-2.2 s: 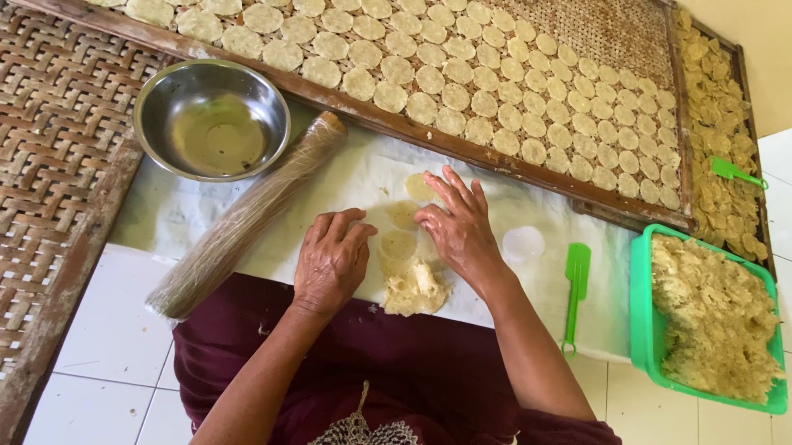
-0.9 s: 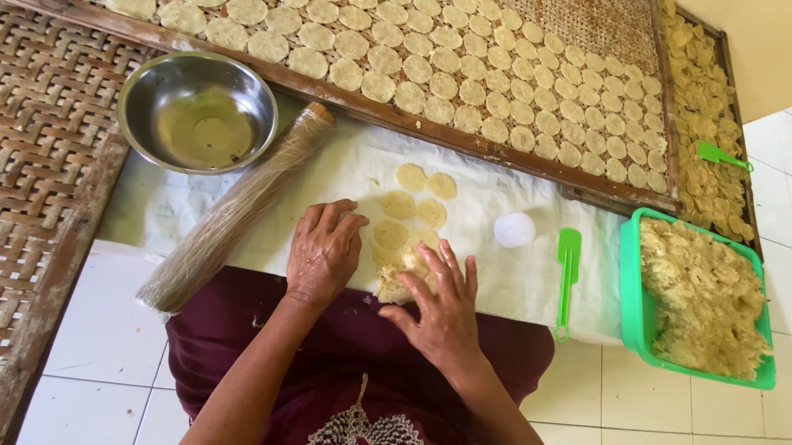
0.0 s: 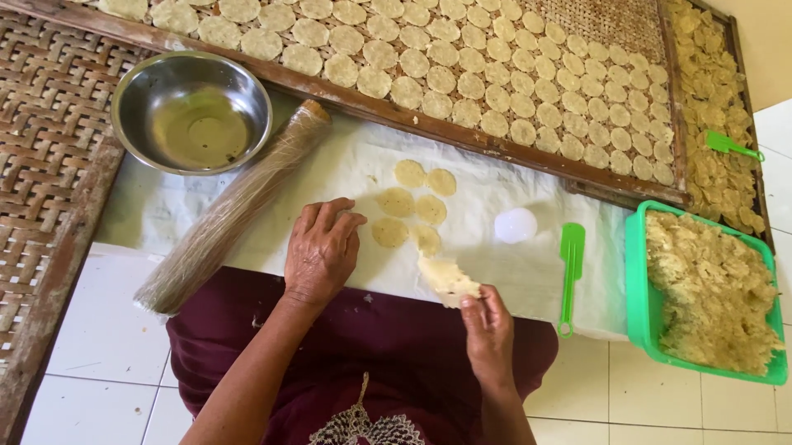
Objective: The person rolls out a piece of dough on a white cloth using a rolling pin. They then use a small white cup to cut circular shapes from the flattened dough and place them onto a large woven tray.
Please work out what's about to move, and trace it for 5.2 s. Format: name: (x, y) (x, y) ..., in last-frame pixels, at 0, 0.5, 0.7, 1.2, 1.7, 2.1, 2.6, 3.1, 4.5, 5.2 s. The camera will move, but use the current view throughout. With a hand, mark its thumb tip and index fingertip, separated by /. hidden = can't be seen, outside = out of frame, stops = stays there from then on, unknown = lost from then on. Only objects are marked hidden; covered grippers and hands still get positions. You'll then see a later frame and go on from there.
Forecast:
lump of scrap dough: (448, 281) (498, 263) (493, 269) stops
right hand: (466, 303)/(463, 298) (516, 267)/(526, 259) (540, 259)/(549, 255) (409, 252)/(424, 234) (469, 239)/(449, 232) (443, 187)/(444, 174) (437, 182)/(436, 174) (439, 183)/(435, 168) (450, 183)/(447, 176) (464, 195)/(454, 186)

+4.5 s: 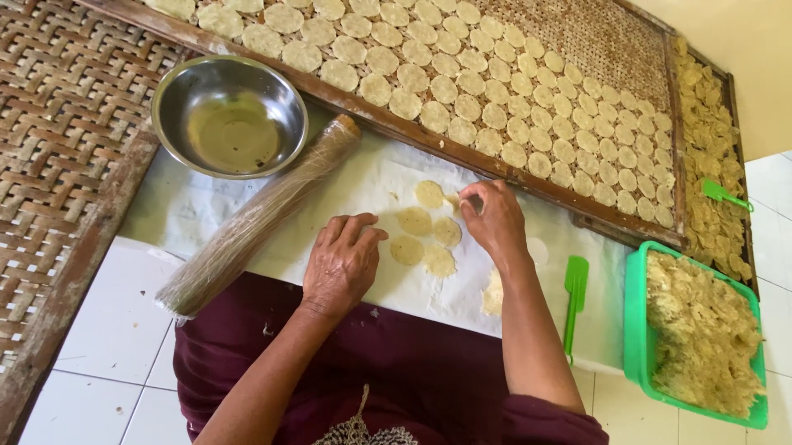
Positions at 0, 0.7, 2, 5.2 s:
round dough disc: (455, 201) (466, 217) (459, 305) outside
left hand: (370, 240)/(381, 239) (370, 240)/(381, 238) (409, 289)/(429, 243) unknown
right hand: (464, 207)/(461, 200) (479, 221)/(471, 212) (482, 339)/(463, 336) outside

